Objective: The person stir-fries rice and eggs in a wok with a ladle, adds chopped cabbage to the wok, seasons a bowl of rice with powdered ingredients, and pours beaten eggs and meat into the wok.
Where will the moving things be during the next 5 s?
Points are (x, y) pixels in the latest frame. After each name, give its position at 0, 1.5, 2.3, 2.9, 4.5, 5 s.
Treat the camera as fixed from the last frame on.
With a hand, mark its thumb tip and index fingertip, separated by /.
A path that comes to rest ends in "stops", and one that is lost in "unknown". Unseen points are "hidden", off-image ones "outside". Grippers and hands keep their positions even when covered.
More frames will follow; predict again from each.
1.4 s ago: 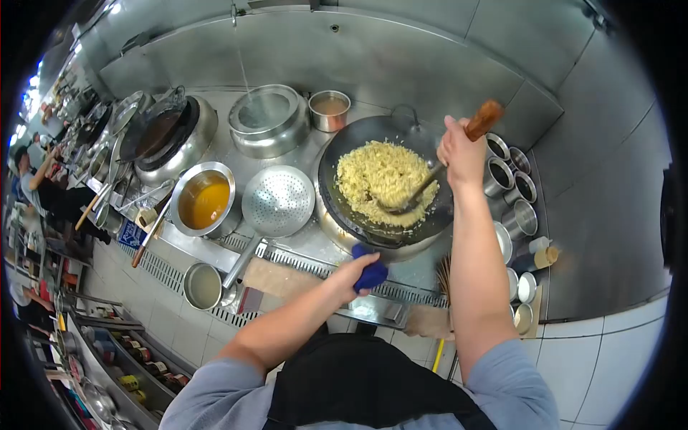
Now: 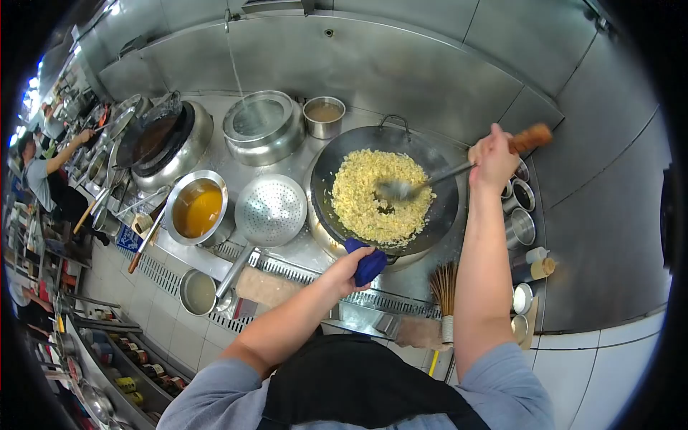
black wok: (385, 191) (364, 203) (381, 191) (376, 225) (383, 233) (382, 240)
steel ladle with wooden handle: (457, 170) (377, 284) (438, 258) (438, 281) (394, 319) (394, 319)
blue cloth: (368, 263) (357, 279) (365, 253) (346, 316) (331, 306) (346, 310)
left hand: (370, 246)/(374, 255) (361, 273)/(365, 267) (371, 249)/(371, 246) (350, 302)/(350, 296) (336, 299)/(337, 298) unknown
right hand: (493, 131)/(495, 150) (373, 321)/(374, 312) (460, 304)/(463, 281) (461, 303)/(458, 283) (374, 333)/(372, 330) unknown

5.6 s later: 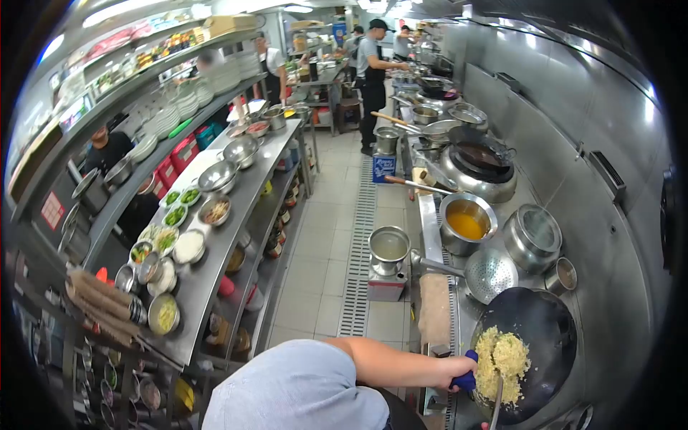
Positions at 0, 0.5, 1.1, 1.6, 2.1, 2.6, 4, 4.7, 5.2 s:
black wok: (523, 353) (387, 317) (203, 247) (240, 250) (290, 245) (286, 218) (288, 189) (289, 193) (271, 178)
steel ladle with wooden handle: (498, 400) (416, 373) (230, 257) (265, 276) (332, 284) (317, 237) (331, 199) (339, 200) (291, 163)
blue cloth: (466, 374) (346, 360) (199, 302) (224, 298) (266, 291) (264, 260) (274, 225) (279, 231) (261, 221)
left hand: (475, 372)/(473, 372) (355, 355)/(359, 355) (200, 295)/(205, 295) (226, 290)/(232, 290) (269, 282)/(272, 282) (268, 252)/(271, 255) (277, 218)/(279, 221) (280, 223)/(282, 225) (262, 213)/(266, 214)
right hand: (480, 427)/(469, 420) (434, 404)/(418, 395) (228, 272)/(220, 270) (270, 293)/(262, 289) (343, 305)/(333, 299) (321, 245)/(314, 242) (337, 202)/(329, 202) (350, 203)/(341, 205) (294, 160)/(286, 163)

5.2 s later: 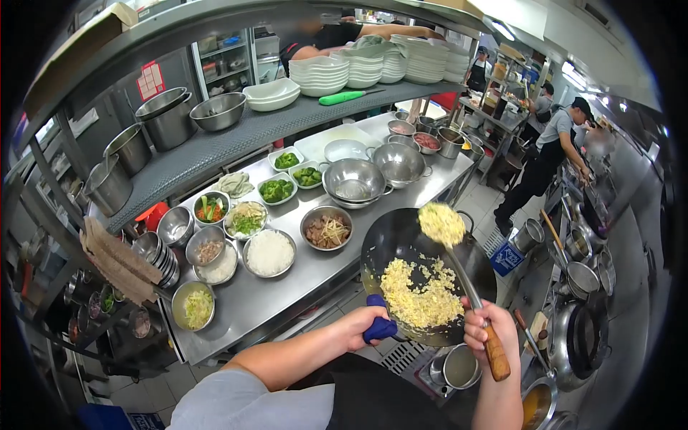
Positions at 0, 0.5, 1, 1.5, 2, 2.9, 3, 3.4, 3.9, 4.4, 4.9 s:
black wok: (428, 275) (422, 245) (424, 243) (427, 242) (496, 248) (433, 315) (424, 310) (413, 257) (419, 257) (421, 268) (423, 277)
steel ladle with wooden handle: (469, 290) (370, 148) (366, 159) (438, 180) (518, 326) (438, 360) (434, 350) (435, 249) (387, 213) (382, 214) (448, 255)
blue cloth: (378, 322) (388, 279) (393, 278) (398, 277) (456, 292) (394, 339) (386, 335) (368, 300) (377, 295) (379, 306) (382, 316)
left hand: (387, 315)/(391, 316) (396, 272)/(398, 277) unknown
right hand: (480, 309)/(468, 302) (376, 155)/(374, 159) (366, 172)/(371, 171) (444, 212)/(440, 201) (491, 362)/(508, 345) (441, 374)/(444, 373) (439, 368)/(443, 366) (450, 275)/(441, 263) (389, 232)/(384, 226) (389, 246)/(394, 224) (443, 309)/(451, 284)

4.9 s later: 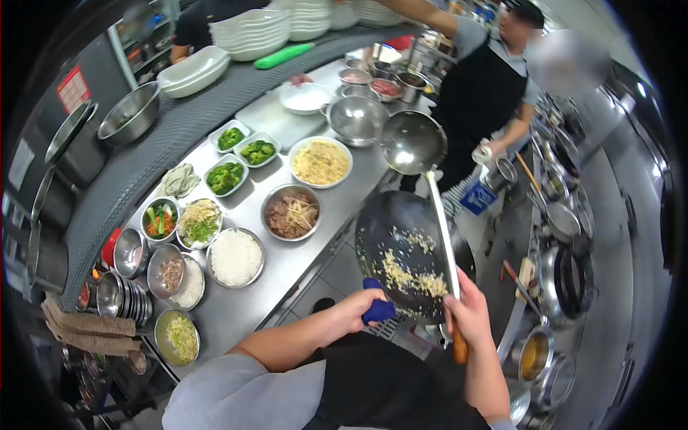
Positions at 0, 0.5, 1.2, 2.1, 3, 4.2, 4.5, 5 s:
black wok: (414, 256) (429, 272) (401, 325) (385, 280) (386, 234) outside stops
steel ladle with wooden handle: (444, 234) (469, 342) (449, 353) (397, 199) (394, 189) outside hidden outside
blue cloth: (377, 305) (397, 298) (361, 337) (354, 314) (350, 295) outside outside (443, 427)
left hand: (386, 296)/(389, 298) (413, 297)/(415, 301) (379, 339)/(378, 339) (363, 306)/(365, 307) (343, 276)/(350, 269) outside outside outside
right hand: (447, 299)/(450, 267) (467, 374)/(467, 371) (465, 368)/(459, 368) (405, 219)/(406, 221) (389, 223)/(392, 211) outside outside outside

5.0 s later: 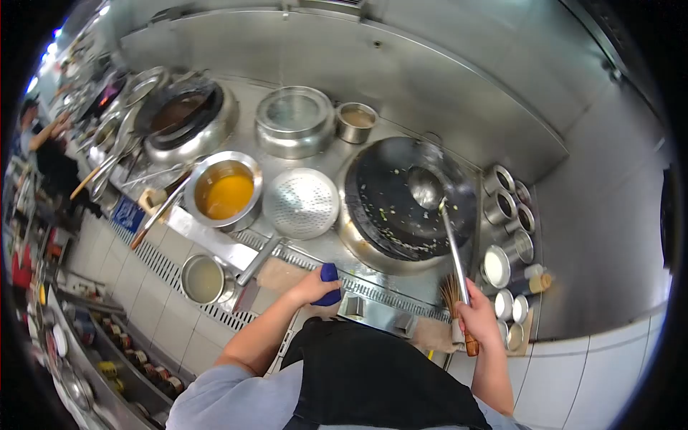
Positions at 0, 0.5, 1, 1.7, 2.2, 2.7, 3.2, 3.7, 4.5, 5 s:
steel ladle with wooden handle: (455, 258) (310, 199) (258, 222) (348, 215) (460, 223) (443, 232) (467, 244) (457, 256) stops
blue cloth: (328, 286) (325, 282) (323, 283) (307, 284) (311, 294) stops
left hand: (339, 282)/(334, 275) (324, 297)/(316, 284) (323, 299)/(306, 280) (342, 305)/(336, 285) (422, 262)/(416, 255) (421, 263)/(412, 259) (357, 360)/(352, 353) outside outside outside
right hand: (457, 307)/(461, 279) (329, 231)/(320, 221) (271, 237)/(270, 234) (381, 242)/(358, 231) (465, 247)/(464, 245) (458, 270)/(452, 250) (482, 286)/(480, 261) (380, 355)/(376, 336) (288, 399)/(280, 389) (356, 375)/(354, 361)

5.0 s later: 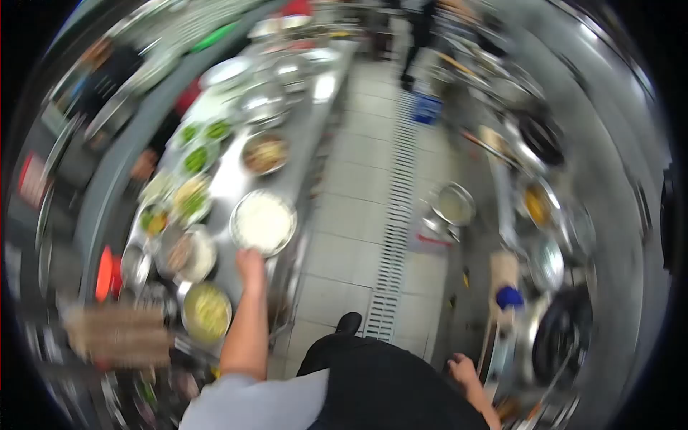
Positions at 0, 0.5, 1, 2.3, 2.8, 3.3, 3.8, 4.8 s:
steel bowl of white rice: (263, 223) (476, 361) outside outside stops
left hand: (253, 248)/(258, 246) (459, 349)/(463, 346) (489, 426)/(488, 426) outside outside stops
right hand: (449, 359)/(454, 353) outside outside outside outside outside outside outside

